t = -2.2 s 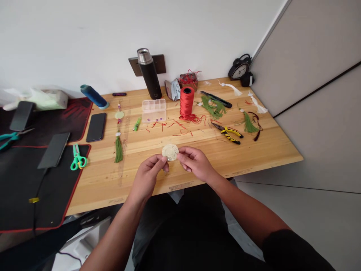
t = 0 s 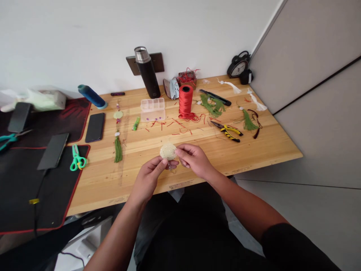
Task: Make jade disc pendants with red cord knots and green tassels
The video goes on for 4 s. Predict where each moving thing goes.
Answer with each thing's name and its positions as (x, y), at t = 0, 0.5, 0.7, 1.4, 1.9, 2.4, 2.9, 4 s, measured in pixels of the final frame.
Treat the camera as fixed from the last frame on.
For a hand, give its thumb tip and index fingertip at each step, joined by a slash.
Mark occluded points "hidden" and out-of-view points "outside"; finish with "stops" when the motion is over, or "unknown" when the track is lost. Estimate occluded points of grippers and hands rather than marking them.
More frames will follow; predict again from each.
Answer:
metal tray of tassels and jade discs: hidden hidden hidden (73, 210) (73, 210) (73, 210) (73, 210) (86, 205)
left hand: (168, 159)/(174, 162) (165, 159)/(172, 161) (168, 160)/(171, 163) (167, 157)/(170, 157) (157, 163)/(156, 153) (174, 149)/(172, 137) (142, 161)/(141, 149) (59, 209)/(60, 209)

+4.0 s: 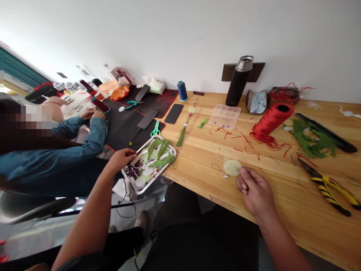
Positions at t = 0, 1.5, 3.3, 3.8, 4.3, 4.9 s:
metal tray of tassels and jade discs: (149, 163) (167, 127) hidden (197, 106) stops
white tassel: hidden (171, 167) (202, 133) (202, 133) (201, 131) (186, 106)
left hand: (136, 155)/(136, 155) (156, 129)/(153, 127) unknown
right hand: (240, 169)/(239, 176) (242, 169)/(236, 173) stops

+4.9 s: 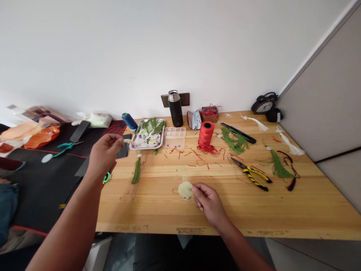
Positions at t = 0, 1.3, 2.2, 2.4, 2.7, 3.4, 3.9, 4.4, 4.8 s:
pale jade disc pendant: (186, 190) (184, 189) (174, 177) (173, 178) (171, 177) (177, 178) stops
white tassel: (129, 142) (139, 170) stops
left hand: (123, 139)/(122, 140) (133, 179)/(134, 180) (168, 182)/(170, 184) (168, 182)/(169, 186) (167, 180)/(166, 187) (174, 182)/(173, 188) (177, 186)/(178, 186) (180, 191)/(179, 189) (179, 191)/(179, 192)
right hand: (192, 187)/(190, 192) (189, 187)/(189, 192) (178, 176)/(180, 182) (177, 177)/(178, 182) (177, 177)/(177, 181) (182, 176)/(183, 181) stops

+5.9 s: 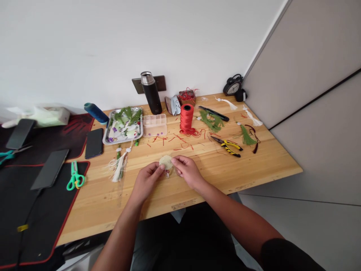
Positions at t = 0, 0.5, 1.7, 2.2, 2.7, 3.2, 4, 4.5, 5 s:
pale jade disc pendant: (166, 163) (167, 163) (168, 163) (167, 164) (166, 164) (167, 160) (167, 154) stops
left hand: (167, 165)/(165, 173) (166, 166)/(167, 173) (167, 166)/(168, 174) (163, 167)/(164, 172) (163, 163)/(163, 166) (163, 158)/(163, 161) (162, 152)/(162, 156) stops
right hand: (171, 159)/(172, 164) (172, 159)/(173, 165) (173, 160)/(174, 165) (172, 161)/(173, 165) (171, 160)/(172, 165) (180, 158)/(177, 161) (182, 161)/(180, 166) (181, 164)/(179, 169) (181, 166)/(179, 171)

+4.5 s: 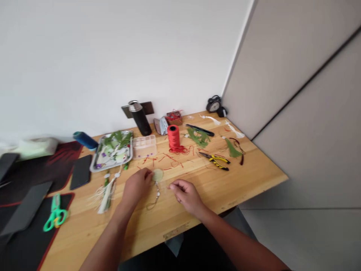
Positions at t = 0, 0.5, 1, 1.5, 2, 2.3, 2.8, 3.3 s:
left hand: (152, 174)/(151, 178) (151, 174)/(152, 176) (159, 154)/(157, 147) (179, 138)/(173, 126) (175, 134)/(169, 124) (173, 132)/(164, 119) (157, 164)/(150, 151) (180, 176)/(179, 170)
right hand: (170, 185)/(170, 191) (169, 187)/(169, 193) (168, 187)/(168, 192) (169, 187)/(168, 193) (184, 163)/(182, 166) (192, 149)/(190, 148) (195, 147)/(193, 147) (192, 154)/(191, 156)

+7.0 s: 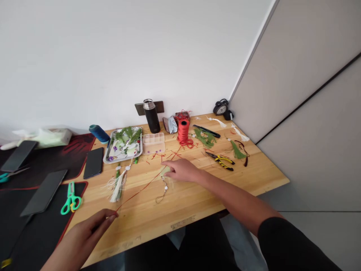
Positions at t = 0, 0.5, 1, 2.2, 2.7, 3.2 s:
loose length of red cord: (147, 186) (142, 189) (146, 194) (151, 195) stops
mint green scissors: (71, 200) (71, 200) (71, 200) (72, 198) (78, 198) (90, 200)
left hand: (117, 218)/(118, 221) (103, 227)/(105, 223) (99, 237)/(99, 239) (78, 197)/(67, 207) (84, 196)/(74, 207) (94, 195)/(93, 197)
right hand: (165, 174)/(162, 164) (160, 176)/(160, 178) (169, 175)/(167, 176) (178, 178)/(175, 177) (170, 194)/(166, 195) (166, 201)/(163, 203)

